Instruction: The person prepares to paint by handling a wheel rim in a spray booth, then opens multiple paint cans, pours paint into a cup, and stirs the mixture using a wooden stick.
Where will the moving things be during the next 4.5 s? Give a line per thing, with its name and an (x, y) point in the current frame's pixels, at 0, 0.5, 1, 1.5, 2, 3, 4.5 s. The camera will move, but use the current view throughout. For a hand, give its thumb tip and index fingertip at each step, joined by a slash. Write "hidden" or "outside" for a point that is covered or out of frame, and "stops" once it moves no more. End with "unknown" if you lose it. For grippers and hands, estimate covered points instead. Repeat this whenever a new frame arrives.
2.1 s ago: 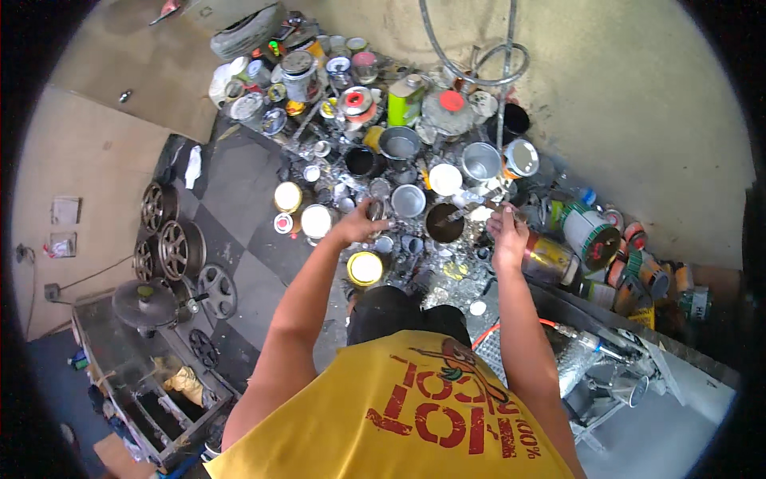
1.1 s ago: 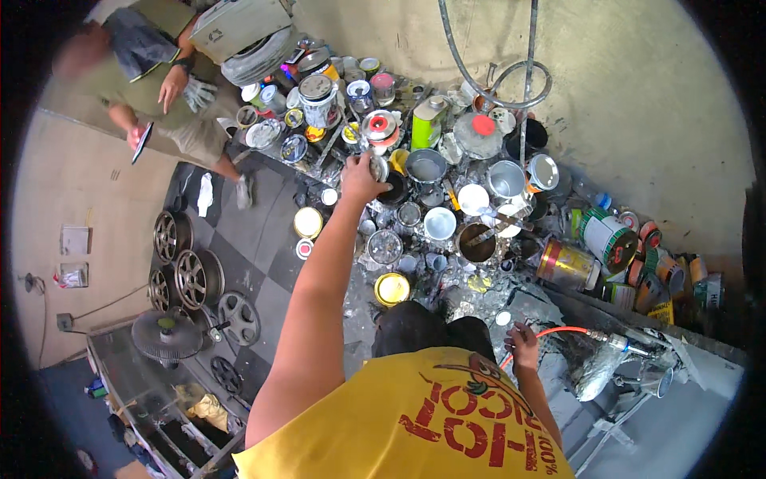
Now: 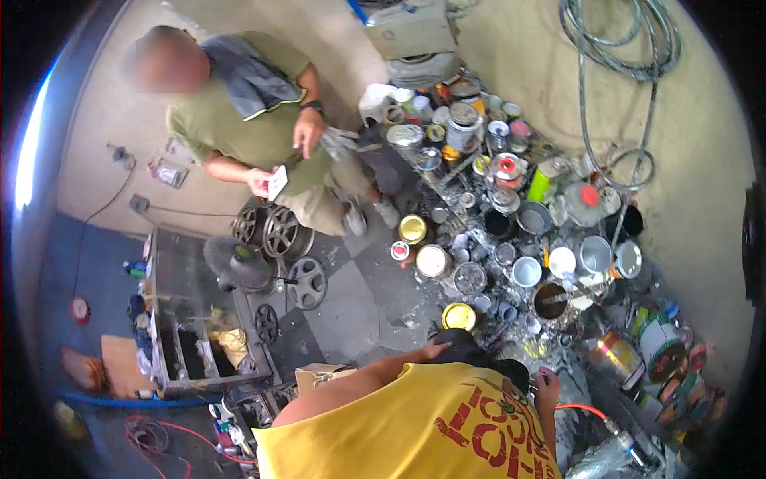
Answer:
left hand: (451, 347)/(448, 342) (426, 363)/(425, 360) (471, 372)/(463, 365) (360, 366)/(359, 362) (395, 385)/(390, 384) (407, 395)/(410, 376) (468, 285)/(471, 255)
right hand: (538, 373)/(539, 368) (519, 344)/(519, 338) (497, 397)/(498, 394) (462, 398)/(470, 393) (448, 402)/(454, 397) (426, 411)/(433, 407) (432, 408)/(433, 411)

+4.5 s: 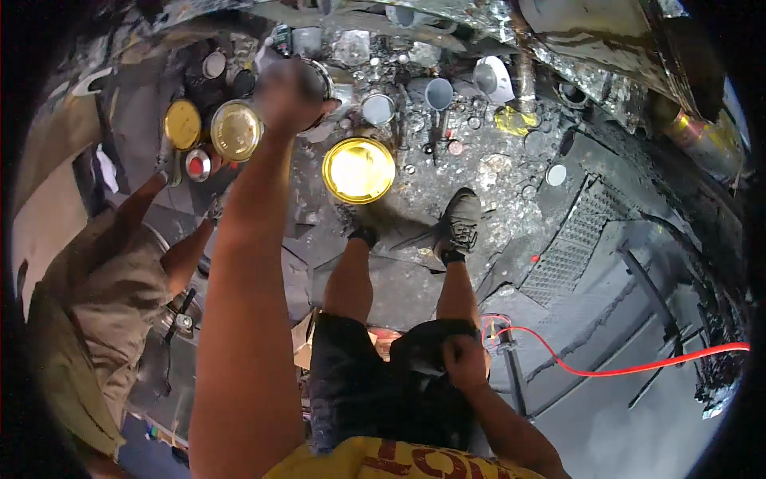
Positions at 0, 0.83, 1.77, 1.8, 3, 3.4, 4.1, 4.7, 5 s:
gold paint can with white drips: (332, 91) outside hidden hidden hidden hidden hidden hidden hidden
large paint-splattered can lid: (306, 81) outside hidden hidden hidden hidden hidden hidden hidden
right hand: (445, 346)/(449, 343) (557, 386)/(472, 382) unknown

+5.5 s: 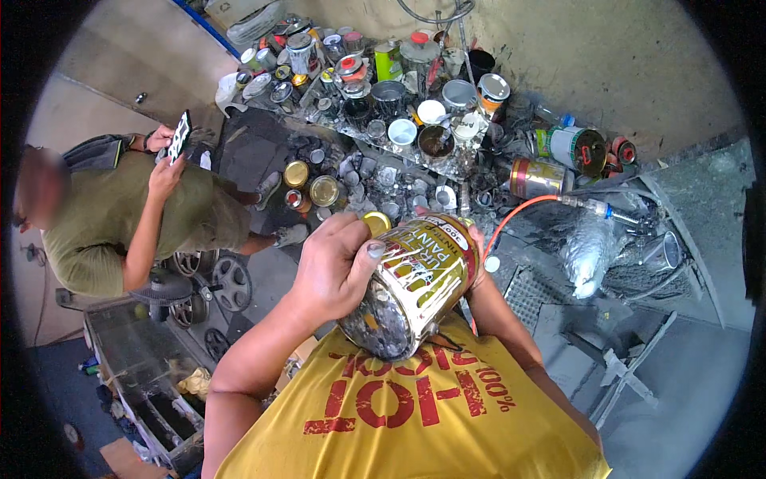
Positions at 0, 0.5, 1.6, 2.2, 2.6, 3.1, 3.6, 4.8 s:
gold paint can with white drips: (421, 275) (423, 258) (364, 273) (372, 269) (371, 280) (365, 288) stops
large paint-splattered can lid: (376, 317) (376, 240) (380, 266) (383, 265) (371, 280) (380, 286) (383, 284) (374, 285)
left hand: (371, 242)/(357, 249) (379, 223)/(400, 235) (378, 230)/(387, 235) (381, 235)/(389, 244) (383, 236)/(392, 246) (387, 230)/(394, 243) (391, 228)/(395, 243) (392, 240)/(402, 249)
right hand: (471, 222)/(418, 215) (457, 225)/(416, 225) (361, 239)/(364, 210) (362, 243)/(373, 214) (335, 261)/(350, 223) (334, 270)/(341, 236) (336, 271)/(347, 228) (332, 269)/(347, 229)

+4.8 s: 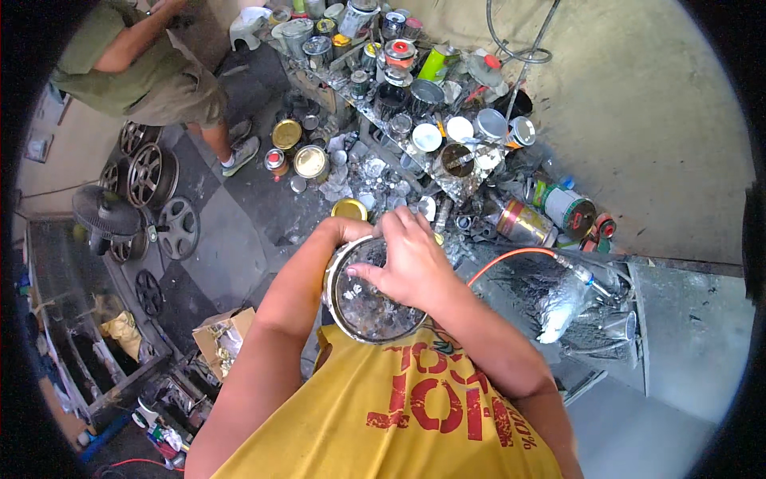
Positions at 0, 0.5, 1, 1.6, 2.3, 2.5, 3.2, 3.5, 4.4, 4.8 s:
gold paint can with white drips: (369, 290) (370, 291) (359, 272) (370, 263) (427, 272) (407, 269) (382, 284) (380, 247) (301, 183) (287, 177)
large paint-splattered can lid: (377, 290) (376, 291) (400, 266) (404, 268) (476, 264) (439, 268) (376, 305) (381, 249) (324, 193) (309, 189)
left hand: (396, 244)/(400, 255) (391, 254)/(395, 265) (328, 229)/(355, 240) (346, 227)/(375, 235) (391, 241)/(419, 253) (381, 233)/(413, 243) (429, 190)/(443, 213) (391, 177)/(398, 197) (353, 140)/(364, 164) (329, 124)/(345, 149)
right hand: (355, 268)/(385, 230) (357, 271)/(385, 233) (387, 249)/(411, 218) (389, 252)/(426, 213) (449, 239)/(470, 208) (459, 235)/(476, 190) (434, 234)/(409, 220) (443, 211)/(443, 186) (293, 178)/(330, 132) (288, 197)/(324, 135)

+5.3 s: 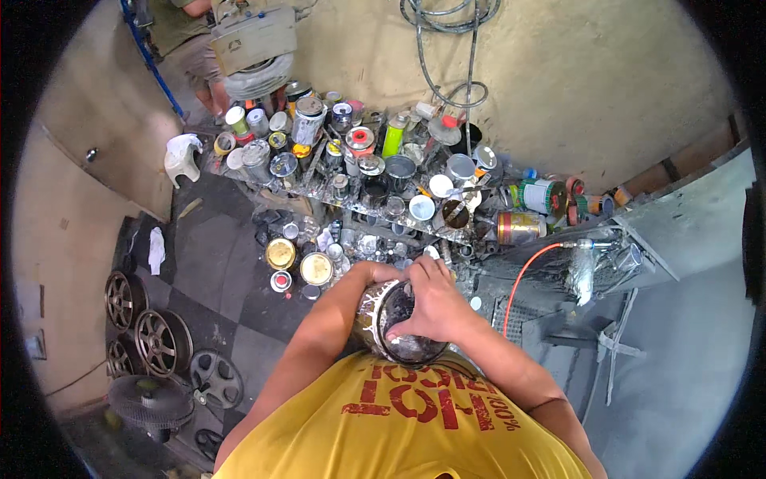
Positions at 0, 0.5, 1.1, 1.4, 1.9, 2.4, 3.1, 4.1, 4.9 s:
gold paint can with white drips: (385, 319) (391, 320) (403, 315) (406, 313) (406, 311) (404, 308) (382, 304) (388, 302) (409, 318)
large paint-splattered can lid: (412, 322) (422, 325) (432, 321) (435, 318) (435, 316) (431, 312) (404, 297) (478, 267) (490, 160)
left hand: (390, 267)/(408, 276) (391, 274)/(410, 283) (411, 280)/(423, 282) (414, 279)/(425, 275) (412, 276)/(427, 280) (407, 272)/(424, 281) (388, 257)/(404, 267) (382, 247)/(394, 255) (385, 293)/(398, 288)
right hand: (394, 336)/(406, 277) (400, 336)/(417, 278) (406, 332)/(424, 278) (408, 331)/(428, 276) (409, 329)/(430, 275) (410, 327)/(427, 274) (385, 333)/(385, 258) (518, 259)/(479, 241) (469, 171)/(479, 145)

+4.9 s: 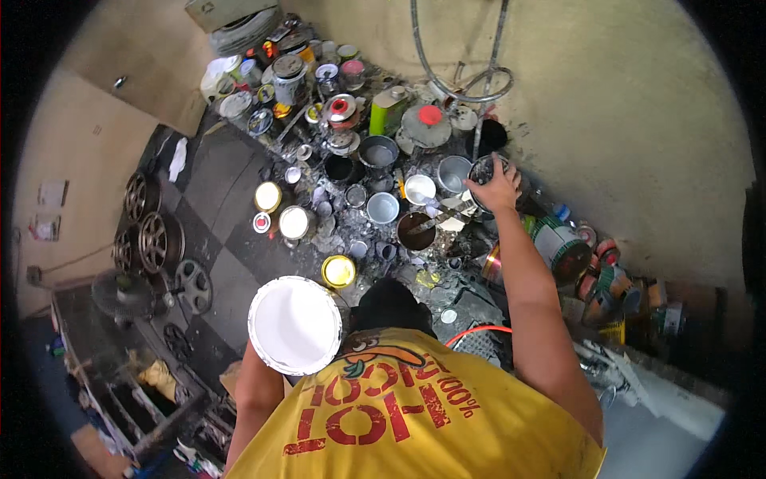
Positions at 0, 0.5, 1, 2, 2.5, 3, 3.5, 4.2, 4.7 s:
gold paint can with white drips: (298, 325) (303, 341) (303, 309) (456, 277) (470, 252) (475, 244) (481, 237) (476, 230) (477, 230)
large paint-splattered can lid: (492, 182) (473, 179) stops
left hand: (286, 291)/(304, 290) (284, 313)/(303, 309) (277, 277)/(301, 273) (402, 308)/(417, 235) (434, 281)/(434, 226) (446, 262)/(445, 222) (451, 253)/(452, 220) (452, 245)/(449, 217) (453, 238)/(445, 211)
right hand: (466, 184)/(497, 155) (455, 179)/(481, 158) (497, 218)/(502, 226) (492, 293)/(496, 272) (517, 260)/(505, 250) (530, 238)/(510, 231) (538, 229)/(516, 223) (534, 221)/(510, 213) (537, 220)/(514, 213)

